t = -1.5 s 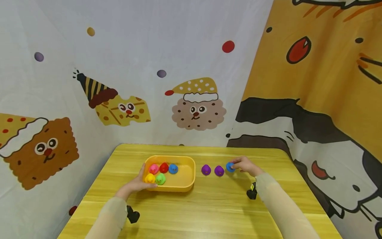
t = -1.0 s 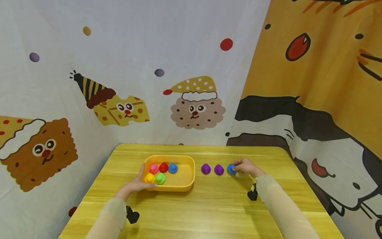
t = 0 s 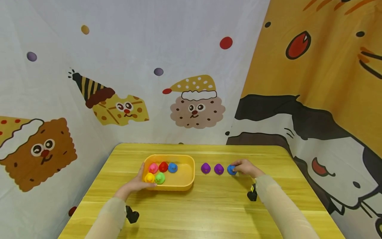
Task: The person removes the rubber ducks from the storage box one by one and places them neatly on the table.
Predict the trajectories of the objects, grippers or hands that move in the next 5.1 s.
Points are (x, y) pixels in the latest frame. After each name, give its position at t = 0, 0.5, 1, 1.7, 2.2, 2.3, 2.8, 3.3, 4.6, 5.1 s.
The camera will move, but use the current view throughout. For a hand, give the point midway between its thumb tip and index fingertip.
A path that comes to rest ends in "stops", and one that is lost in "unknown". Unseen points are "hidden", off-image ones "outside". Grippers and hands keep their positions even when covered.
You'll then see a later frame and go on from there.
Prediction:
right hand: (234, 169) (227, 159) (208, 153) (186, 155) (177, 158) (176, 159) (174, 165) (173, 168) (172, 171) (172, 171)

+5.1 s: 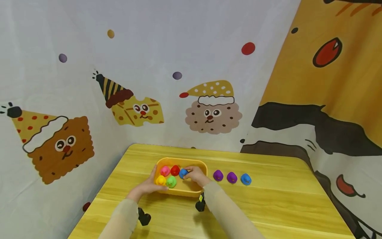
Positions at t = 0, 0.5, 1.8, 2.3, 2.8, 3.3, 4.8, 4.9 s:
blue rubber duck: (183, 173) (184, 174) (184, 171) (185, 167) (188, 165) (196, 162) (234, 160) (236, 160)
right hand: (184, 175) (184, 175) (185, 172) (185, 167) (189, 165) (197, 163) (236, 161) (238, 160)

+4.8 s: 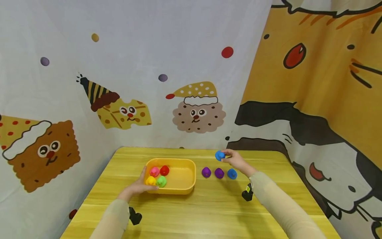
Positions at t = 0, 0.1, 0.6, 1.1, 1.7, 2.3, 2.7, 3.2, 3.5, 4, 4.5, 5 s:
blue rubber duck: (220, 155) (222, 156) (232, 159) (241, 164) (245, 171) (245, 174) stops
right hand: (222, 156) (224, 156) (234, 160) (243, 165) (249, 172) (248, 175) (249, 175) (243, 165) (230, 159) (203, 158) (184, 161) (171, 169)

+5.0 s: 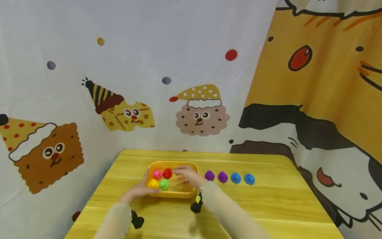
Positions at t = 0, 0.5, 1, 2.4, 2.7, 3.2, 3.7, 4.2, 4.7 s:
green rubber duck: (164, 185) (164, 185) (164, 185) (164, 185) (165, 185) (167, 184) (170, 181) (176, 178) (180, 174)
right hand: (174, 172) (168, 177) (163, 180) (162, 184) (163, 183) (165, 183) (168, 180) (173, 177) (178, 173)

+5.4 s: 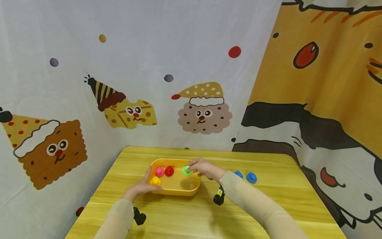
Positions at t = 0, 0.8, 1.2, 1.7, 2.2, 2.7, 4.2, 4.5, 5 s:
green rubber duck: (187, 171) (197, 172) (203, 174) (209, 178) (211, 184) (211, 187) stops
right hand: (186, 169) (196, 171) (202, 173) (209, 177) (211, 183) (211, 187) (211, 188) (212, 185) (206, 172)

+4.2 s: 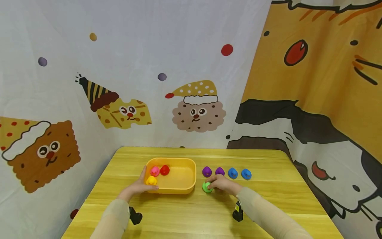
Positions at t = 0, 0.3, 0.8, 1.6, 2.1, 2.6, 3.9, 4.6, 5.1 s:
right hand: (207, 186) (208, 183) (202, 170) (176, 164) (169, 163) (166, 167) (164, 171) stops

